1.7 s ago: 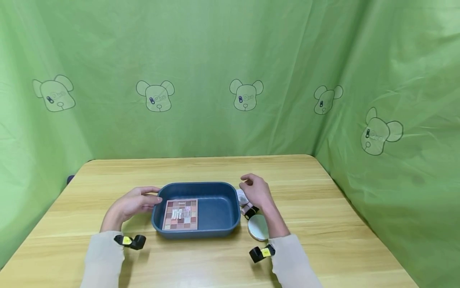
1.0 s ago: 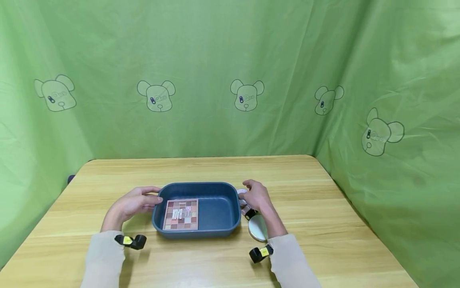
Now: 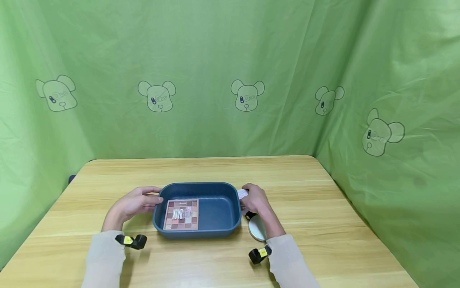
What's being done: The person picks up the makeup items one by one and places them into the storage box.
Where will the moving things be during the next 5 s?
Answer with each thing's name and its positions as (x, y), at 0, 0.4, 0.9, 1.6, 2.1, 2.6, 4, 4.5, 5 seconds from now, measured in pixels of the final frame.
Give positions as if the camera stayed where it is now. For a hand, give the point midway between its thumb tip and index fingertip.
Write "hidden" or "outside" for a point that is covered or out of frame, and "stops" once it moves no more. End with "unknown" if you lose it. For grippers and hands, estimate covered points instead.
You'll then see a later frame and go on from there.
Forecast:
small round white powder jar: (243, 194) (243, 194) (243, 194) (246, 191) (248, 188) (246, 185) (227, 191) (219, 198) (214, 206)
right hand: (254, 193) (254, 193) (254, 193) (255, 189) (257, 185) (255, 182) (236, 186) (229, 194) (223, 202)

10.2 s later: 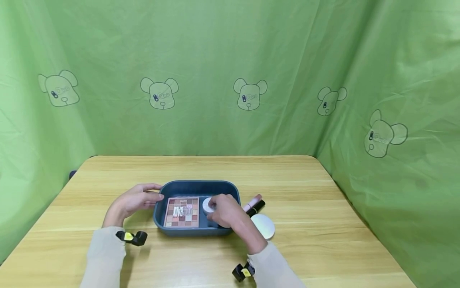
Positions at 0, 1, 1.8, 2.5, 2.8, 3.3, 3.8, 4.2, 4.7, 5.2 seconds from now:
right hand: (220, 210) (217, 204) (217, 203) (217, 203) (217, 201) (221, 196) (232, 187) (239, 184) (247, 183) (253, 187)

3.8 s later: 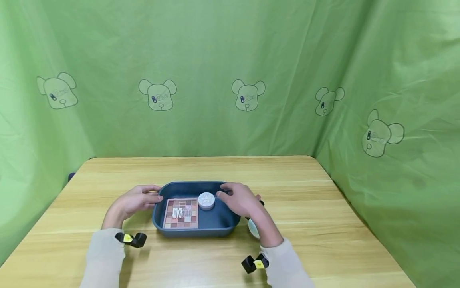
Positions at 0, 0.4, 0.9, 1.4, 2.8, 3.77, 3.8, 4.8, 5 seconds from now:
right hand: (231, 188) (238, 185) (246, 184) (251, 188) (261, 211) (264, 215) stops

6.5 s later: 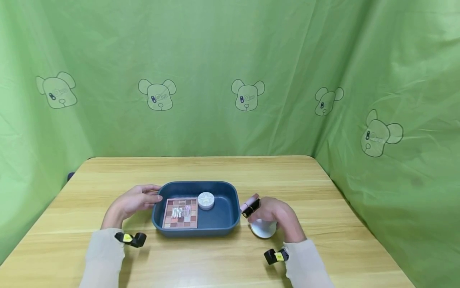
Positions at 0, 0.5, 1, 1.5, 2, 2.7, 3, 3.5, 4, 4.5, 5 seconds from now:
round compact mirror: (263, 226) (262, 226) (261, 223) (259, 211) (256, 198) (246, 194) (240, 197) (230, 200) (221, 208) (215, 214) (213, 215)
right hand: (266, 215) (272, 216) (272, 213) (271, 202) (271, 188) (260, 184) (254, 187) (242, 189) (233, 196) (226, 203) (225, 205)

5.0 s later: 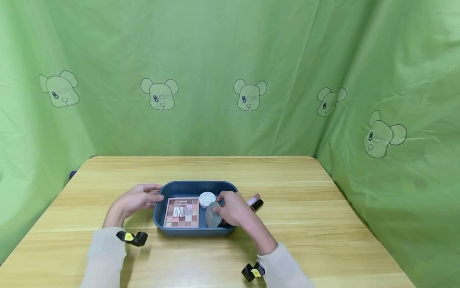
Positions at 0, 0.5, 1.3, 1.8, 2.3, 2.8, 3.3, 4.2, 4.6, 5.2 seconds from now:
right hand: (226, 205) (230, 204) (228, 209) (226, 210) (229, 214) (227, 214) (228, 201) (237, 198) (245, 197) (255, 191)

